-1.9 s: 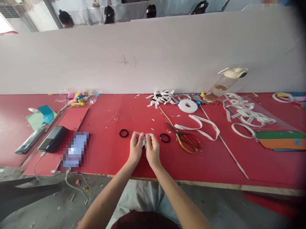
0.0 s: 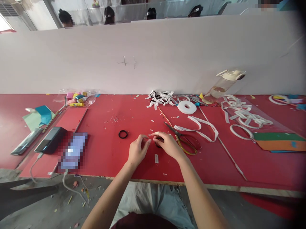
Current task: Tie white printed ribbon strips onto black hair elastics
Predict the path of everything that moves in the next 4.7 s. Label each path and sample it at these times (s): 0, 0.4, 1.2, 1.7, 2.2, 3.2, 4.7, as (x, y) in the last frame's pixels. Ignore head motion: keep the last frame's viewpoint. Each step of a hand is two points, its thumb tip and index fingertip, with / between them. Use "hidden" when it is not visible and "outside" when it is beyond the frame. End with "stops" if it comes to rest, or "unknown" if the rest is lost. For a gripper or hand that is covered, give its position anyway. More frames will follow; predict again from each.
black hair elastic: (159, 140) (154, 143) (153, 145) (151, 145) (151, 145) hidden hidden
long white printed ribbon: (202, 127) (202, 127) (202, 127) (202, 127) (202, 127) (165, 136) (133, 131)
left hand: (150, 141)/(148, 139) (154, 142)/(152, 144) (151, 141)/(150, 147) (150, 141)/(150, 145) (151, 142)/(150, 146) (146, 143)/(148, 144) unknown
right hand: (154, 139)/(151, 135) (154, 134)/(154, 132) (155, 142)/(153, 143) (154, 143)/(151, 141) (154, 144)/(150, 141) (143, 143)/(140, 144) (135, 139)/(121, 137)

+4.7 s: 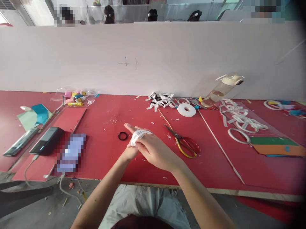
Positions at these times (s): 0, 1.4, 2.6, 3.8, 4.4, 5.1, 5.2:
long white printed ribbon: (137, 135) (147, 142) (143, 138) (138, 142) (142, 147) stops
right hand: (137, 142)/(123, 140) (148, 127)/(149, 129) (147, 143)/(147, 149) (147, 145)/(142, 141) (146, 149)/(146, 155) (143, 151)/(142, 153) (145, 149)/(144, 154)

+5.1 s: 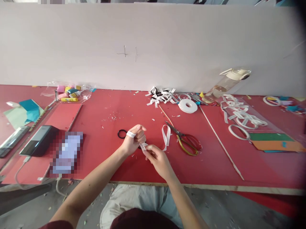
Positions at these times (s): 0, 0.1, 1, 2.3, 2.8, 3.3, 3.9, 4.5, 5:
long white printed ribbon: (144, 148) (145, 146) (148, 147) (144, 149) (143, 151) (150, 147) stops
scissors with yellow and red handles: (183, 139) (183, 139) (180, 136) (167, 144) (169, 143) (170, 155) stops
left hand: (141, 126)/(145, 131) (144, 127)/(146, 132) (159, 145)/(151, 147) (158, 144)/(153, 148) (158, 142)/(156, 147) (152, 137)/(150, 141) (150, 136)/(147, 139) stops
right hand: (144, 151)/(143, 152) (146, 149)/(145, 153) (180, 143)/(179, 137) (157, 146)/(162, 138) (158, 144)/(162, 138) (161, 154)/(165, 150) (160, 159)/(163, 155) stops

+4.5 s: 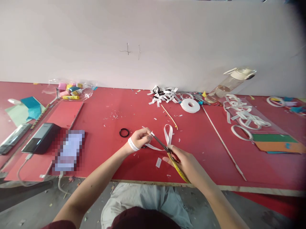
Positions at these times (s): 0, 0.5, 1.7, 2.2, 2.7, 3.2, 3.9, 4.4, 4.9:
long white printed ribbon: (152, 147) (152, 147) (153, 147) (154, 146) (151, 145) (152, 138) (148, 148) (147, 147) (143, 141)
scissors with yellow and red handles: (171, 155) (172, 155) (179, 148) (181, 138) (184, 141) stops
left hand: (153, 135)/(149, 138) (153, 136)/(149, 139) (153, 135)/(149, 138) (156, 136)/(152, 141) (158, 136)/(154, 141) (158, 138)/(158, 136) (151, 131)/(152, 139) (160, 153)/(157, 162) (151, 133)/(161, 150)
right hand: (164, 157)/(166, 154) (164, 157)/(165, 154) (171, 147)/(176, 146) (180, 142)/(178, 138) (142, 150)/(143, 151) (156, 142)/(157, 141) (152, 147)/(152, 146) (149, 140)/(146, 139) (152, 138)/(149, 138)

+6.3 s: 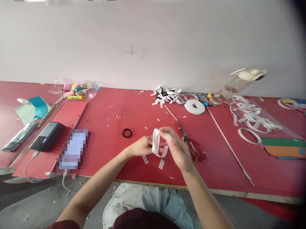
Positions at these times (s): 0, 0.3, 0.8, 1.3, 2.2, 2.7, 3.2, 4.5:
long white printed ribbon: (156, 142) (158, 132) (160, 142) (155, 148) (155, 147) (153, 146) (154, 144) (142, 137)
left hand: (164, 153)/(159, 154) (164, 155)/(163, 153) (166, 166)/(170, 163) (164, 155)/(162, 156) (164, 159)/(164, 156) (162, 157)/(167, 156) (162, 151)/(169, 146) (147, 126)/(154, 119)
right hand: (171, 140)/(156, 135) (164, 130)/(159, 121) (161, 118)/(160, 111) (161, 146)/(152, 142) (161, 141)/(153, 139) (160, 140)/(155, 140) (159, 140)/(157, 140) (138, 149)/(136, 136)

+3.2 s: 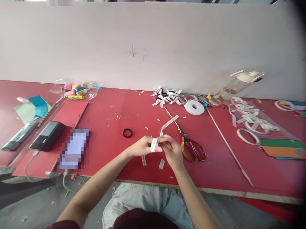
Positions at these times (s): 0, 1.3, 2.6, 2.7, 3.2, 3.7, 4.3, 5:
long white printed ribbon: (154, 144) (143, 137) (152, 137) (153, 137) (154, 139) (155, 142) (172, 146) (162, 143)
left hand: (163, 151)/(169, 146) (148, 126)/(155, 119) (148, 140)/(157, 129) (148, 140)/(158, 129) (152, 143)/(161, 131) (155, 146)/(163, 137) (160, 149)/(164, 138) (157, 144)/(163, 133)
right hand: (159, 140)/(158, 140) (139, 148)/(137, 136) (152, 142)/(150, 141) (152, 142)/(151, 144) (154, 145)/(151, 144) (157, 145)/(156, 147) (196, 141)/(188, 140) (160, 147)/(158, 147)

